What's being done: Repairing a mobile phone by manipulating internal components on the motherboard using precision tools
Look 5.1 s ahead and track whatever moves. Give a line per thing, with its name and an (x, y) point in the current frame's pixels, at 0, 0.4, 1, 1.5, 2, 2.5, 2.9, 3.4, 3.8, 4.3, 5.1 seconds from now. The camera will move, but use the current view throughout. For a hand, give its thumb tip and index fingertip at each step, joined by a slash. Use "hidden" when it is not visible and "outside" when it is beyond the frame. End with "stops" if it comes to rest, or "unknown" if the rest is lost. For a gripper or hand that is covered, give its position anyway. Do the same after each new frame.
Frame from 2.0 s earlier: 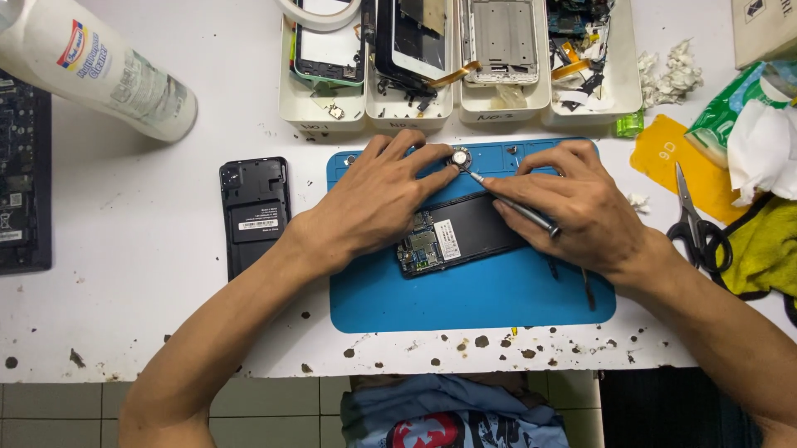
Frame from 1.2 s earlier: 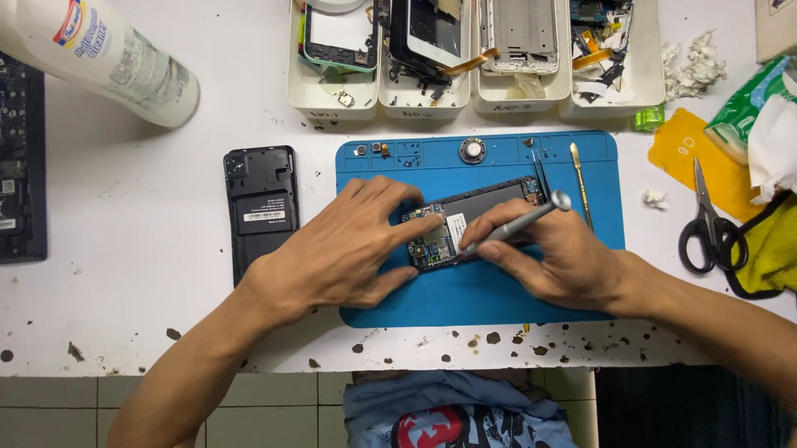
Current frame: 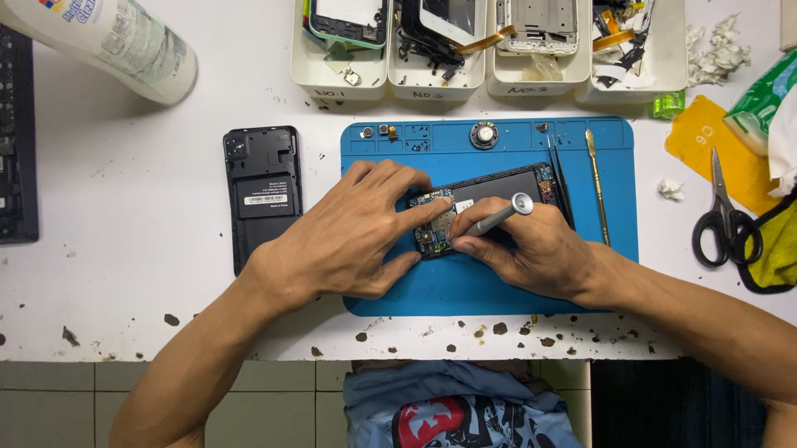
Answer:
silver precision screwdriver: (489, 221) (485, 238) (469, 242) (477, 250) (494, 229) (493, 239) (489, 253) (481, 258) (479, 252) (481, 241) (473, 265)
right hand: (461, 243)/(460, 228) (455, 254)/(459, 238) (443, 259)/(450, 246) (442, 260)/(461, 248) (460, 253)/(464, 236) (459, 257)/(455, 233) (454, 266)/(454, 248) (451, 271)/(449, 263) (455, 265)/(453, 261) (458, 263)/(455, 239) (465, 253)/(460, 265)

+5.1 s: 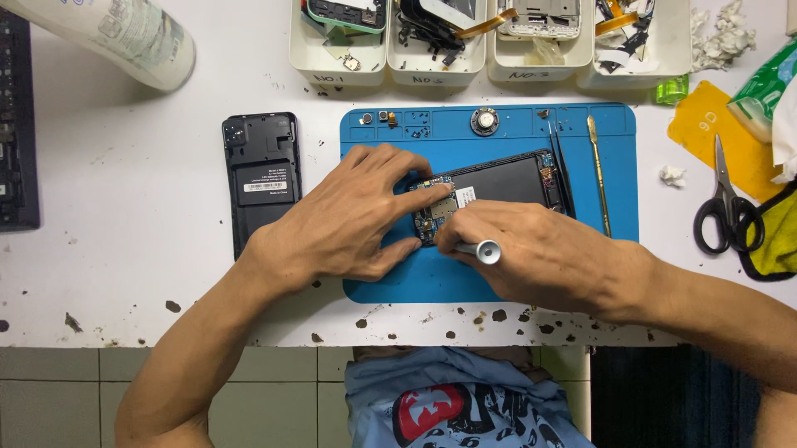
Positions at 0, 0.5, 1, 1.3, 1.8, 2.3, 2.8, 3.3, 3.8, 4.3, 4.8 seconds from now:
silver precision screwdriver: (473, 250) (470, 244) (481, 250) (488, 253) hidden hidden hidden hidden hidden hidden (492, 258)
left hand: (414, 244)/(448, 191) (420, 247)/(471, 203) (402, 236)/(486, 233) (392, 223)/(485, 231) (405, 246)/(479, 235) (501, 248)/(458, 212) (498, 248)/(492, 142) (498, 254)/(491, 161) stops
right hand: (465, 238)/(460, 250) (465, 241)/(454, 243) (449, 261)/(435, 222) (453, 244)/(460, 244) (455, 246)/(451, 244) (459, 240)/(466, 246) (455, 240)/(467, 238) (463, 242)/(467, 245) (460, 242)/(459, 239) (455, 243)/(470, 247) (463, 234)/(476, 255)

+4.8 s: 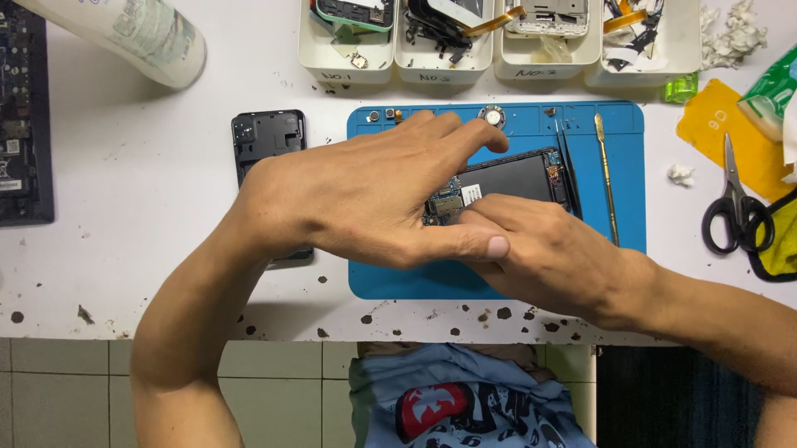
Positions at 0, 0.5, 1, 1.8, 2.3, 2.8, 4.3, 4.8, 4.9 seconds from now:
right hand: (469, 232)/(482, 253) (457, 241)/(466, 237) (465, 240)/(466, 245) (440, 258)/(469, 240) (464, 244)/(461, 239) (468, 241)/(464, 238) (466, 243)/(461, 237) (465, 241)/(465, 240) (457, 246)/(462, 236)

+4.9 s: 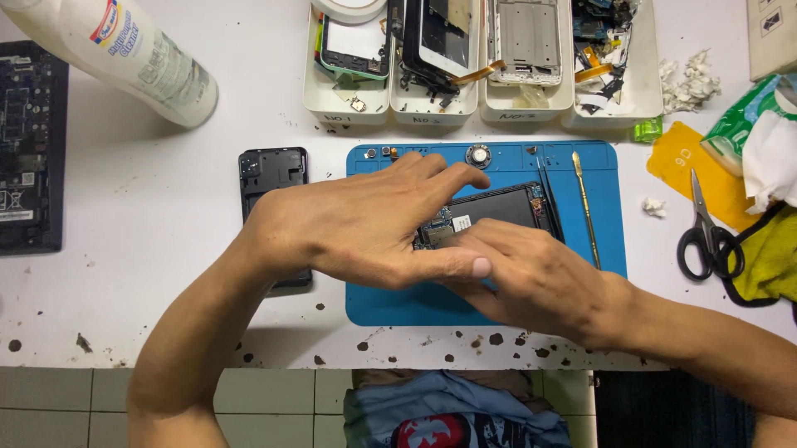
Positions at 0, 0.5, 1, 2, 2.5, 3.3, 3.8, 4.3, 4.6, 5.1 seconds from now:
right hand: (448, 272)/(452, 264) (436, 284)/(451, 262) (442, 275)/(456, 263) (450, 269)/(451, 262) (453, 271)/(451, 261) (436, 281)/(451, 261) (457, 268)/(454, 265) (455, 270)/(454, 263) (434, 287)/(453, 262) (455, 276)/(454, 271)

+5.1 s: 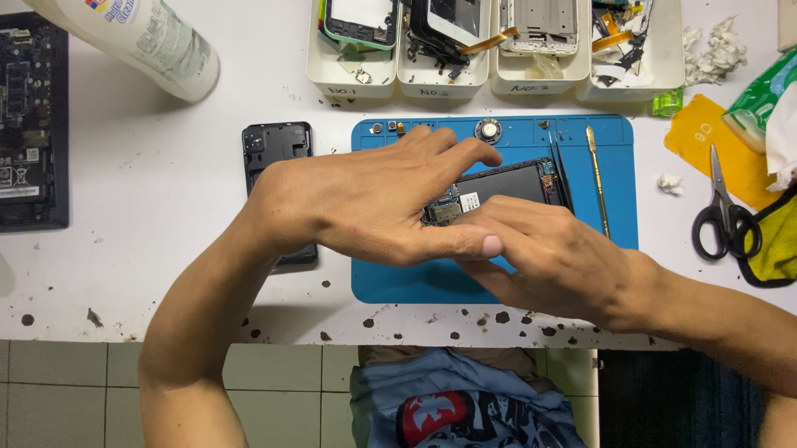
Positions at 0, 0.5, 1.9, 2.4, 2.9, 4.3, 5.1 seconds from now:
silver precision screwdriver: hidden hidden (559, 201) (525, 243) (590, 173) (477, 159) (374, 191)
left hand: (497, 246)/(493, 171) (497, 246)/(494, 165) (429, 252)/(449, 201) (435, 244)/(449, 190) (433, 244)/(455, 185) (418, 205)/(434, 177) (366, 229)/(374, 173)
right hand: (463, 252)/(462, 247) (464, 252)/(459, 244) (551, 233)/(551, 203) (525, 272)/(518, 244) (583, 201)/(578, 160) (494, 157)/(488, 158) (498, 257)/(468, 164)

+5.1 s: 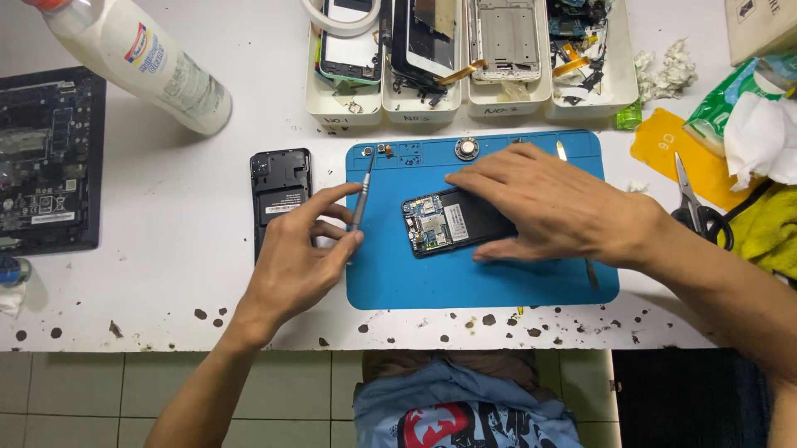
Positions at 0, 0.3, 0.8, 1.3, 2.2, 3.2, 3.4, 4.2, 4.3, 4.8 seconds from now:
silver precision screwdriver: (361, 203) (363, 213) (368, 231) (370, 240) (370, 240) (370, 240) (370, 240) (370, 240) (370, 240) hidden
opened phone with exposed motherboard: (473, 217) (474, 217) (457, 212) (451, 204) (451, 204) (458, 201) stops
black tweezers: (558, 242) (558, 242) (558, 242) (558, 242) (559, 282) (509, 271) (505, 265) (456, 233) stops
left hand: (357, 239)/(363, 189) (371, 248)/(380, 218) (385, 256)/(380, 223) (370, 239)/(376, 212) (366, 188)/(373, 170) (404, 245)/(411, 189) (405, 246)/(412, 189) (409, 242)/(411, 181) stops
right hand: (479, 262)/(447, 178) (483, 250)/(449, 176) (463, 244)/(434, 172) (506, 200)/(492, 144) (569, 304)/(568, 287) (511, 278)/(512, 258) (511, 276)/(510, 258) (471, 263)/(472, 241) stops

